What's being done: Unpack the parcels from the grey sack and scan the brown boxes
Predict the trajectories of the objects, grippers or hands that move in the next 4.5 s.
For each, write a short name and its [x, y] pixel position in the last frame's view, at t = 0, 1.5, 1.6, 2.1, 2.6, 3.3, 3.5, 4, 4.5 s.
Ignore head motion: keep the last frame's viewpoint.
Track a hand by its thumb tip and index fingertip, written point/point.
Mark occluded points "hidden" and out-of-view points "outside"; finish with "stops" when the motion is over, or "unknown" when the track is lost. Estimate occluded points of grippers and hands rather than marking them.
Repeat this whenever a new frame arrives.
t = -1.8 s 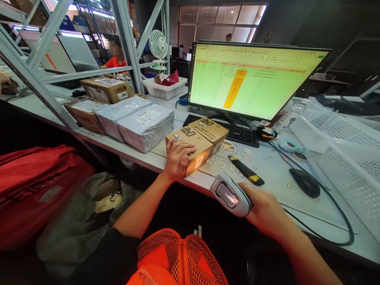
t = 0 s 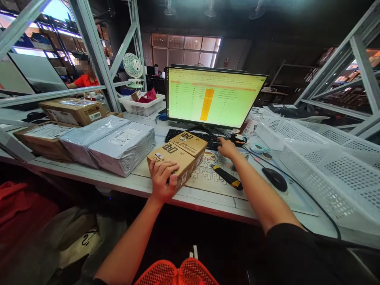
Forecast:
grey handheld barcode scanner: hidden [244, 157] [232, 149] [181, 138] [201, 131] [204, 131] [211, 133] [237, 164] [243, 172]
right hand: [221, 148]/[219, 140] [243, 169]/[247, 168] [235, 163]/[240, 162] [185, 152]/[195, 148] [202, 141]/[210, 142] [206, 141]/[215, 142] [212, 142]/[220, 145] [239, 171]/[242, 165] [262, 172]/[267, 165]

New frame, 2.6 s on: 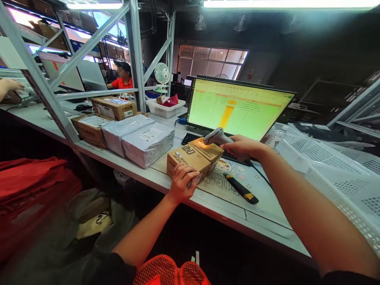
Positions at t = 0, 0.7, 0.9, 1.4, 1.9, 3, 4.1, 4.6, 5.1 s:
pair of brown printed cardboard boxes: [195, 159] [197, 159] [197, 158] [196, 158] [198, 158] [198, 157] [198, 160] [199, 161] [125, 111]
grey handheld barcode scanner: [220, 139] [225, 139] [230, 141] [253, 178] [257, 185] stops
black computer mouse: [294, 201] [294, 201] [294, 201] [294, 201] [289, 196] [288, 195] [288, 197] hidden hidden
left hand: [194, 177]/[199, 174] [194, 177]/[199, 175] [194, 177]/[199, 175] [193, 178]/[200, 175] [193, 177]/[200, 176] [193, 177]/[199, 175] [187, 182]/[178, 164] [197, 193]/[170, 165] [84, 105]/[85, 100]
right hand: [220, 148]/[227, 150] [225, 148]/[234, 151] [230, 151]/[238, 154] [254, 185]/[258, 180] [280, 191]/[286, 186] [285, 193]/[284, 187] [280, 176]/[282, 170] [221, 157]/[220, 153] unknown

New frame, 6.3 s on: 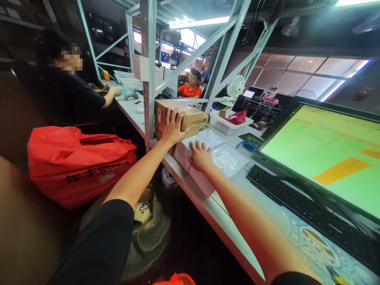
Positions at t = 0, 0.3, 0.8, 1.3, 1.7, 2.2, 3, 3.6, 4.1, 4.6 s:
left hand: [188, 129]/[185, 112] [187, 130]/[185, 114] [202, 149]/[201, 140] [227, 174]/[227, 168] [295, 213]/[293, 205] [274, 194]/[266, 181] [277, 202]/[270, 187] stops
right hand: [189, 156]/[190, 142] [198, 163]/[199, 148] [258, 196]/[255, 176] outside outside outside outside outside outside outside

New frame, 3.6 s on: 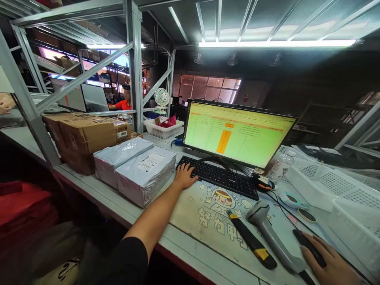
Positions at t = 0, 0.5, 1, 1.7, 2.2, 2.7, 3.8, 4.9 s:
right hand: [303, 243]/[300, 233] [302, 244]/[300, 233] [302, 245]/[300, 233] [302, 243]/[301, 232] [304, 245]/[302, 233] [310, 248]/[308, 237] [311, 249]/[308, 237] [311, 251]/[305, 236]

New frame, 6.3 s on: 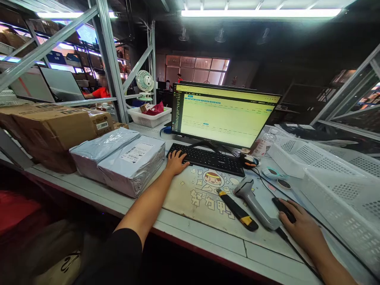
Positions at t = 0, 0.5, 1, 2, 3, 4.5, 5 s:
black computer mouse: [285, 210] [283, 210] [282, 210] [282, 210] [283, 210] [292, 221] [292, 221]

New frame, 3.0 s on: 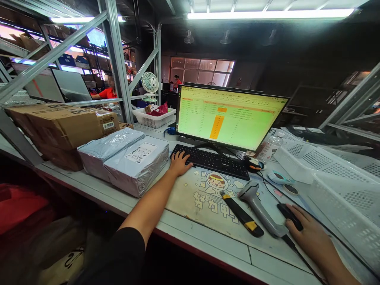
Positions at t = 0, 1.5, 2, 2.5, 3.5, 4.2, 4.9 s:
grey handheld barcode scanner: [258, 207] [258, 207] [258, 207] [259, 206] [262, 203] [262, 199] [262, 195]
black computer mouse: [290, 217] [301, 229] stops
white plastic-wrapped parcel: [137, 164] [137, 164] [139, 166] [179, 187] hidden [178, 182] [180, 183]
left hand: [192, 164]/[189, 155] [120, 151]/[114, 149] [132, 170]/[117, 156] [170, 216]/[176, 202] unknown

